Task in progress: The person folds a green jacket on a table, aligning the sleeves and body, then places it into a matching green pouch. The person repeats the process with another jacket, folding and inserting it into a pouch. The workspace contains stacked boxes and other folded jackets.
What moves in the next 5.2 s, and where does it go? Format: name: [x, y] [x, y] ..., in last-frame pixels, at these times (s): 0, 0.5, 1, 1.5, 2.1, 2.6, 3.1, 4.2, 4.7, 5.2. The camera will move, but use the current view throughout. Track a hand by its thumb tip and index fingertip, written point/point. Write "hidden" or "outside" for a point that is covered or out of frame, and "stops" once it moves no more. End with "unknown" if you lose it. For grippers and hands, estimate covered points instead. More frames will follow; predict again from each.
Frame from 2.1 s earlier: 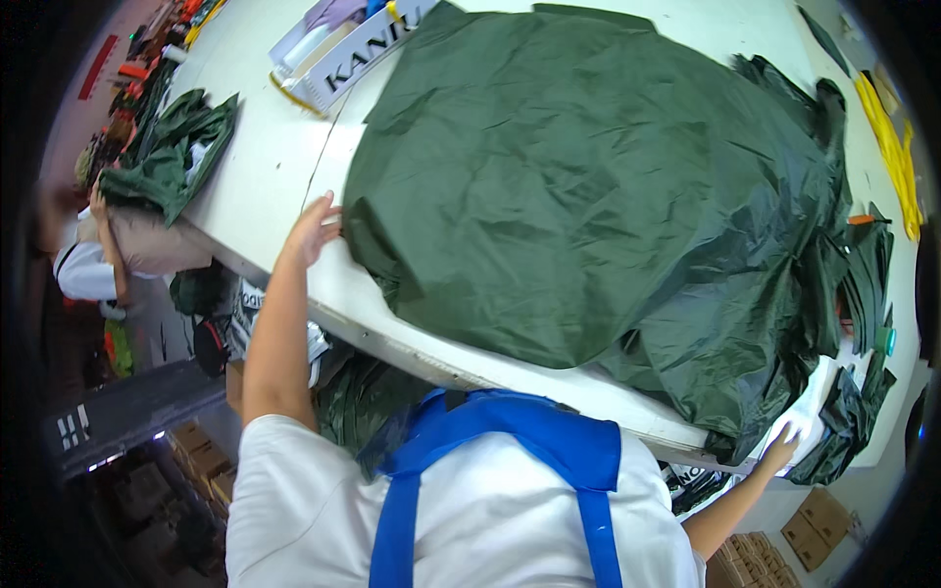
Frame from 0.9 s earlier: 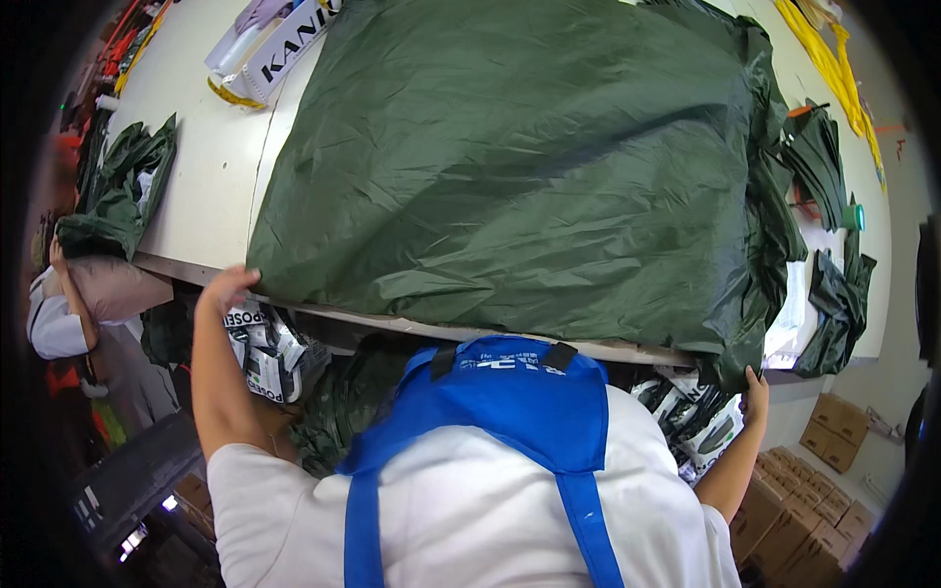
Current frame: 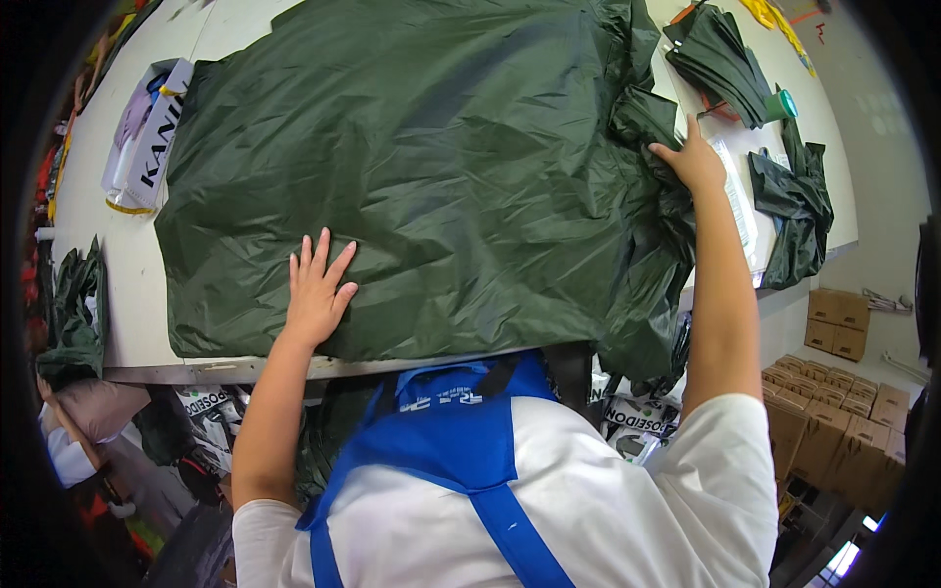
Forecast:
green jacket: [426, 184] [488, 206] [509, 226] [485, 233] [495, 222] [483, 210] [442, 207] [334, 282] [382, 237] [391, 221]
left hand: [346, 289]/[343, 247] [376, 288]/[367, 242] [563, 298]/[593, 282] [551, 371]/[589, 337] [459, 304]/[490, 288] [311, 256]/[279, 258] [271, 306]/[263, 295] [347, 382]/[328, 332] [265, 338]/[268, 323] [255, 257]/[262, 266]
right hand: [662, 149]/[685, 131] [721, 271]/[728, 256] [703, 347]/[702, 329] [678, 436]/[663, 430] [687, 227]/[683, 195] [697, 224]/[687, 207] [606, 251]/[610, 235] [436, 309]/[428, 250] [514, 261]/[528, 220] [528, 280]/[528, 244]

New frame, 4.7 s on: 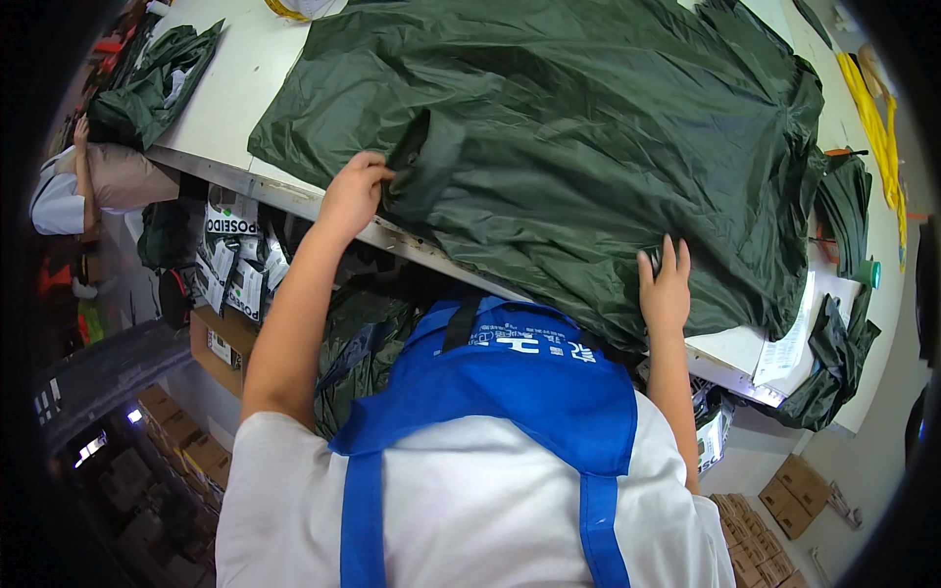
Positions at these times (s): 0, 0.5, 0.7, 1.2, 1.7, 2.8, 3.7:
green jacket: [559, 162] [561, 157] [559, 155] [532, 153] [529, 163] [610, 188] [505, 165]
left hand: [380, 178]/[394, 166] [410, 105]/[408, 119] [403, 133]/[405, 136] [317, 160]/[305, 170] [281, 197]/[265, 193] [357, 164]/[346, 140] [281, 173]/[275, 153]
right hand: [641, 255]/[668, 231] [632, 280]/[649, 252] [633, 280]/[652, 253] [641, 366]/[660, 334] [692, 383]/[693, 363] [763, 352]/[768, 344] [703, 297]/[714, 275]

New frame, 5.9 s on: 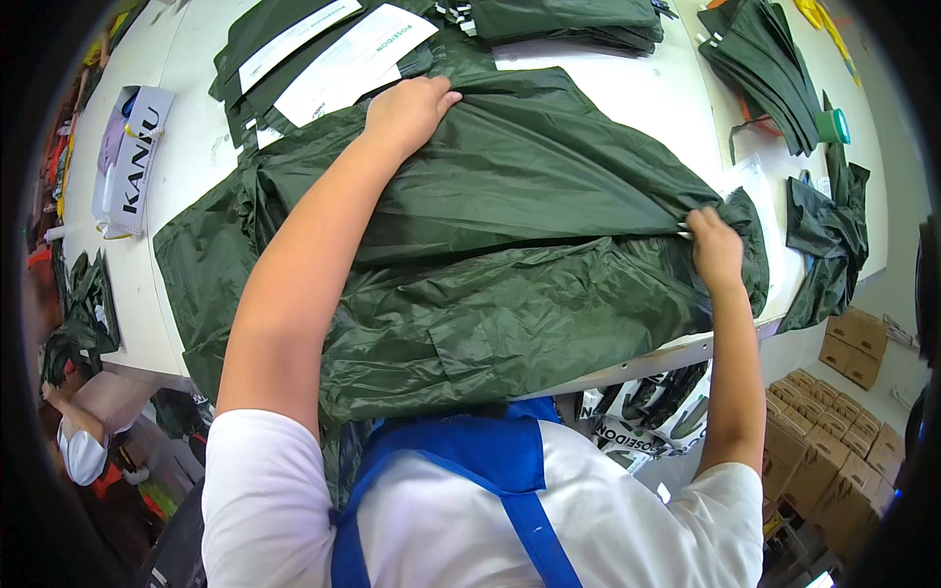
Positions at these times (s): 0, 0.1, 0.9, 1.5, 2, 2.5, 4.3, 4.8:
green jacket: [463, 257] [460, 261] [306, 301] [296, 313] [272, 326] [256, 330] [254, 328] [263, 326]
small red thread snips: [687, 231] [684, 228] [629, 164] stops
left hand: [454, 102]/[432, 102] [448, 107]/[430, 101] [297, 295]/[277, 253] [280, 272]/[264, 260] [265, 273]/[277, 264] [253, 269]/[266, 255] [277, 283]/[305, 268] [300, 286]/[330, 287]
right hand: [696, 238]/[691, 230] [696, 230]/[691, 221] [306, 220]/[314, 198] [353, 196]/[368, 194] [314, 234]/[307, 208] [295, 258]/[256, 210] [302, 298]/[282, 289] [334, 328]/[315, 316]

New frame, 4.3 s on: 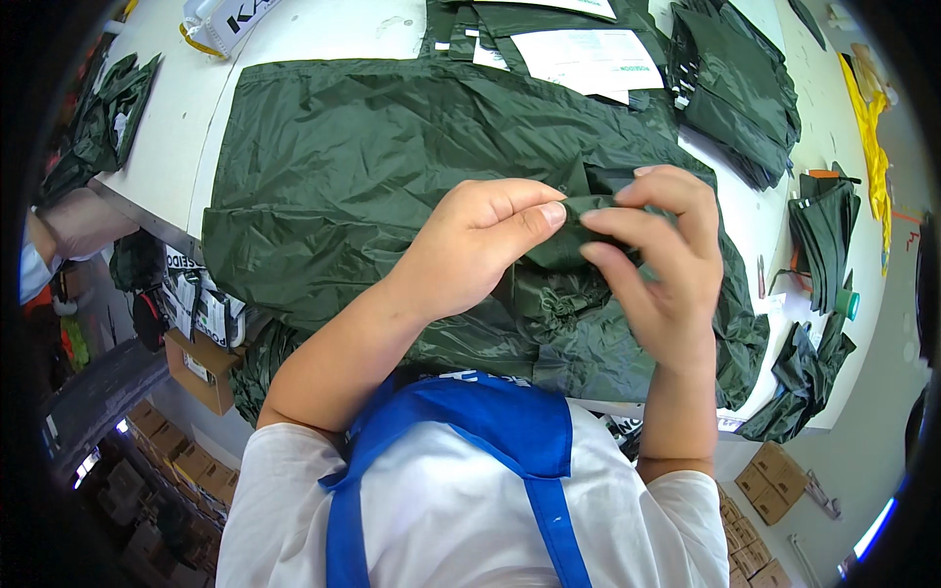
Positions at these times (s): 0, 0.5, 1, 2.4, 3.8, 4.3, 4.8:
green jacket: [478, 235] [478, 238] [481, 240] [496, 242] [486, 231] [477, 227] [477, 221]
small red thread snips: [760, 276] [760, 276] [760, 276] [636, 253] [754, 239] stops
left hand: [554, 213]/[568, 214] [569, 230]/[572, 243] [576, 239]/[574, 252] [573, 228]/[578, 205] [428, 195]/[412, 184] [428, 146]/[415, 118] [395, 69]/[369, 66]
right hand: [602, 248]/[609, 234] [597, 285]/[607, 270] [600, 305]/[597, 289] [652, 267]/[661, 211] [689, 179]/[690, 165] [684, 164]/[688, 161] [686, 165]/[690, 163]

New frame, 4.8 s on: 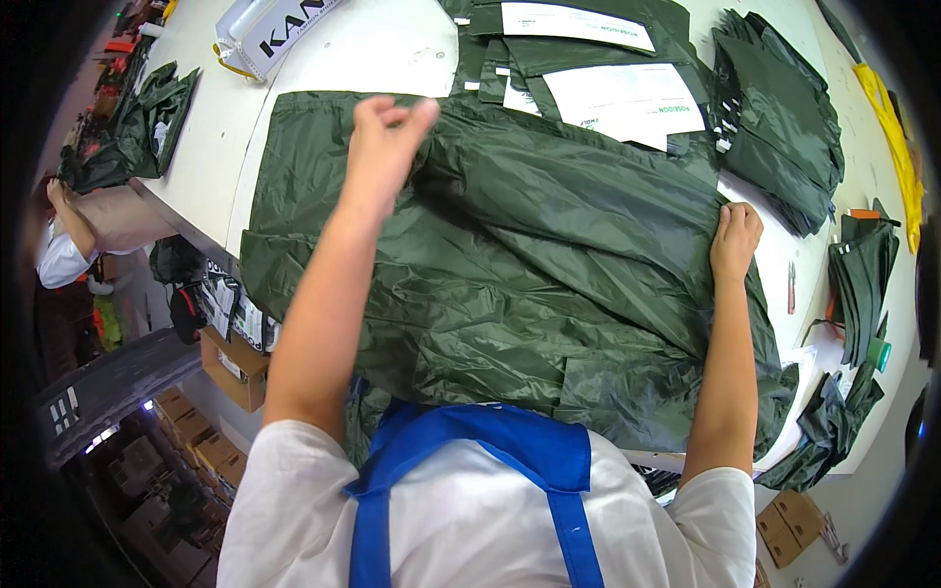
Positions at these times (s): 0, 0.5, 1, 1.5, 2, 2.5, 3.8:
green jacket: [507, 268] [515, 268] [509, 282] [504, 360] [572, 368] [596, 369] [464, 299]
left hand: [423, 111]/[398, 105] [420, 109]/[414, 97] [440, 115]/[441, 94] [382, 383]/[380, 377] [398, 355]/[428, 339] [391, 345]/[427, 331] [291, 274]/[289, 274]
right hand: [726, 208]/[730, 206] [725, 207]/[730, 206] [754, 234]/[762, 212] [671, 464]/[675, 463] [765, 388]/[773, 371] [771, 386]/[773, 378] [618, 410]/[624, 370]

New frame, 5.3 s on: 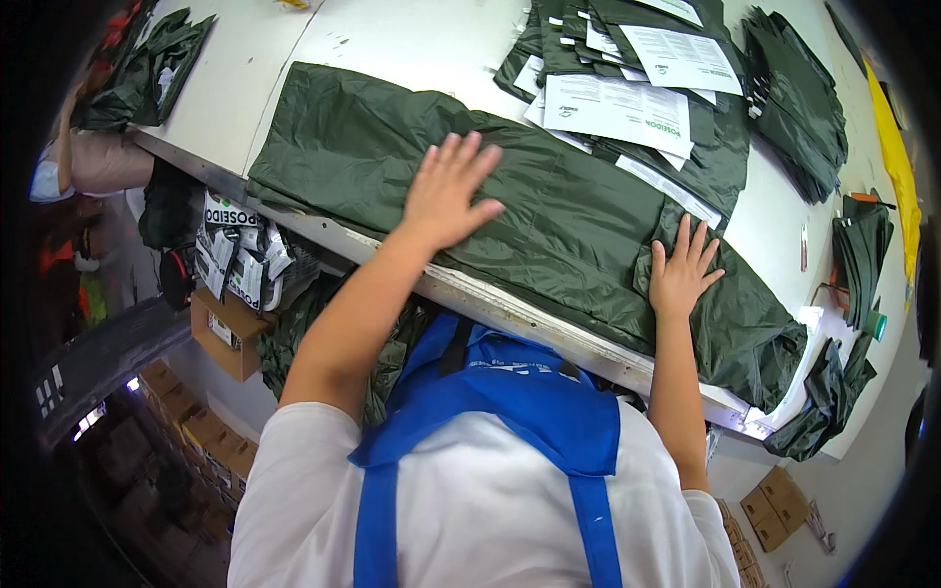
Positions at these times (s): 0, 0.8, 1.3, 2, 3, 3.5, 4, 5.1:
green jacket: [537, 213] [512, 205] [525, 234] [755, 325] [714, 316] [700, 332] [687, 328] [707, 351]
left hand: [501, 205]/[503, 153] [286, 153]/[262, 144] [135, 98]/[154, 73] [751, 434]/[782, 415] [567, 318]/[601, 285] [563, 316]/[601, 284] [645, 304]/[675, 273] [631, 281]/[617, 243]

